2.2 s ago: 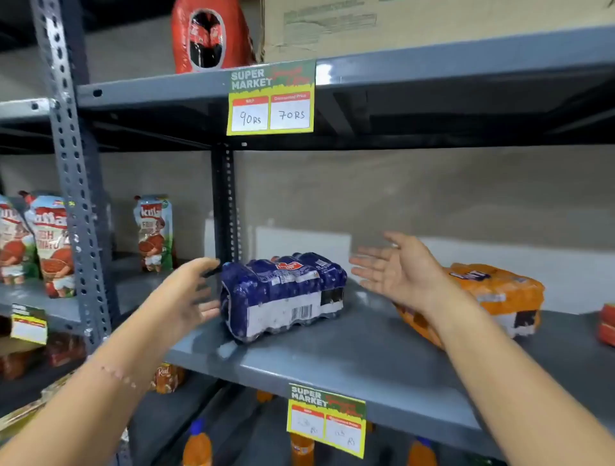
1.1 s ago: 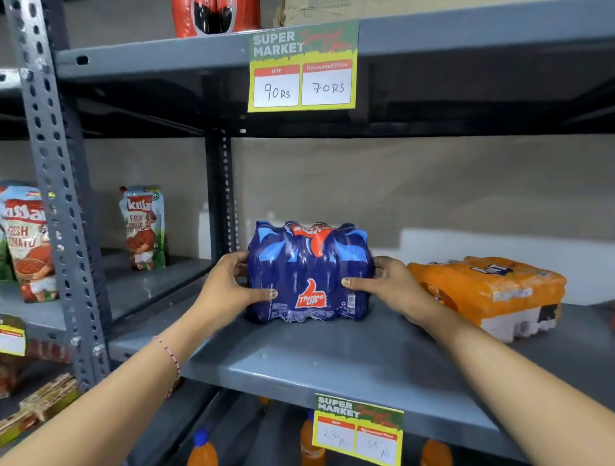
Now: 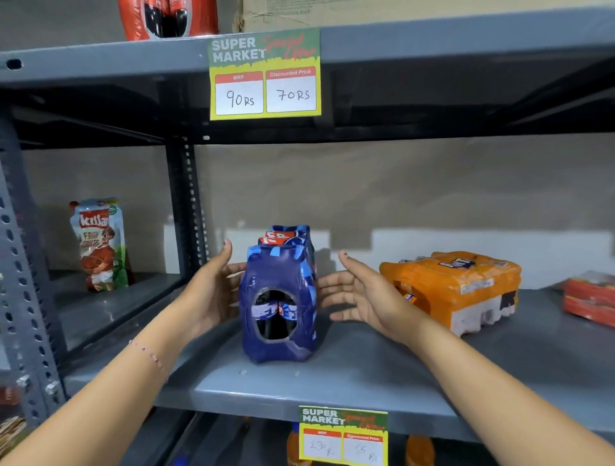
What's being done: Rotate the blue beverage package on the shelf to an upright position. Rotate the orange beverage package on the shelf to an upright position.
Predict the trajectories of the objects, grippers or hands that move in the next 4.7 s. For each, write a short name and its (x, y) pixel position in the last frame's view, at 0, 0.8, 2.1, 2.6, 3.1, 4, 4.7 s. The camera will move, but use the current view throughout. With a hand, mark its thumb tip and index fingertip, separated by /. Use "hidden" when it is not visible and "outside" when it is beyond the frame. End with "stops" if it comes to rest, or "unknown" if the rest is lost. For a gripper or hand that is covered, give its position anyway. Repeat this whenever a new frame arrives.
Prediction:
blue Thums Up bottle pack: (280, 296) (282, 280) (282, 306) (281, 313) (241, 310) stops
orange Fanta bottle pack: (454, 290) (454, 290) (454, 290) (454, 290) (454, 290) (502, 282) (504, 293)
left hand: (236, 238)/(260, 271) (228, 295)/(216, 283) (220, 288)/(224, 291) (230, 294)/(230, 298) (379, 274)/(377, 249) (475, 291)/(443, 256) (449, 291)/(444, 290)
right hand: (341, 256)/(318, 287) (322, 246)/(325, 253) (318, 314)/(343, 298) (316, 321)/(344, 301) (488, 230)/(498, 242) (549, 288)/(539, 283) (564, 252)/(541, 273)

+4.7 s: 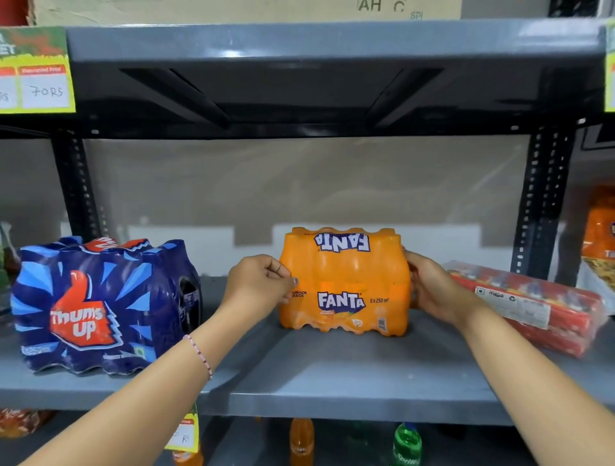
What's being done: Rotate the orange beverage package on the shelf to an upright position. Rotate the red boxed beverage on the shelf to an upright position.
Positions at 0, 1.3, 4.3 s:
orange Fanta bottle pack: (345, 282) (345, 282) (334, 308)
red Maaza carton pack: (529, 306) (529, 306) (466, 293)
left hand: (294, 281)/(287, 280) (275, 294)/(287, 290) (460, 317)/(469, 301)
right hand: (398, 243)/(380, 263) (379, 295)/(380, 279) (547, 319)/(556, 281)

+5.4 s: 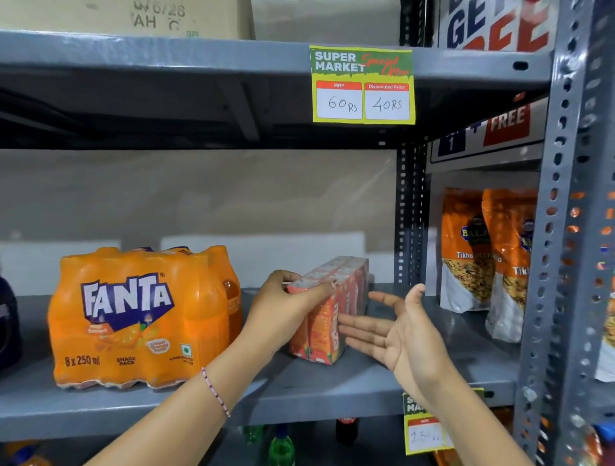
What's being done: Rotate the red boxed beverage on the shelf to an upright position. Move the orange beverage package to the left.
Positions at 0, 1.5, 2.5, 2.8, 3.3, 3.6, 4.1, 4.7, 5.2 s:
red Maaza carton pack: (329, 307) (348, 300) (356, 317) (357, 321) (358, 326) (366, 328) (380, 328) stops
left hand: (336, 283)/(308, 280) (285, 275)/(299, 284) (283, 281)/(293, 292) (282, 283)/(295, 297) (278, 290)/(297, 304) (291, 290)/(310, 305) (302, 290)/(320, 303) (274, 304)/(286, 303) (43, 304)/(58, 305)
right hand: (417, 284)/(366, 294) (394, 267)/(388, 280) (422, 271)/(416, 301) (428, 274)/(413, 305) (429, 277)/(411, 301) (451, 277)/(429, 303) (472, 284)/(438, 294) (477, 283)/(455, 277) (169, 337)/(204, 296)

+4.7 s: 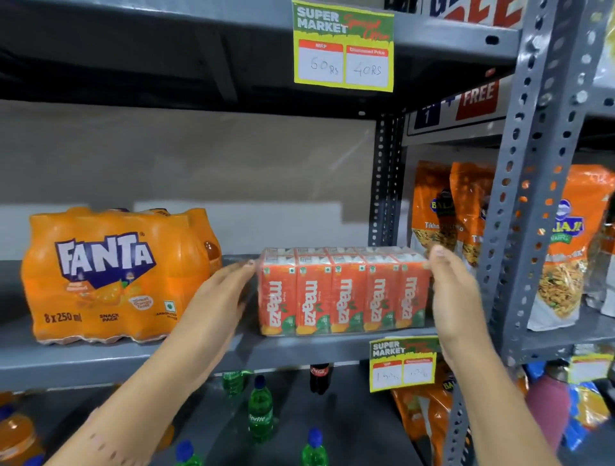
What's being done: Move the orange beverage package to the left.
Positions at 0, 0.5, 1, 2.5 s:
orange Fanta bottle pack: (120, 276) (115, 275) (142, 278) (125, 277)
left hand: (255, 264)/(267, 262) (17, 262)/(33, 264) (44, 274)/(71, 284) outside
right hand: (439, 246)/(421, 242) (154, 292)/(187, 255) (179, 296)/(205, 294) outside

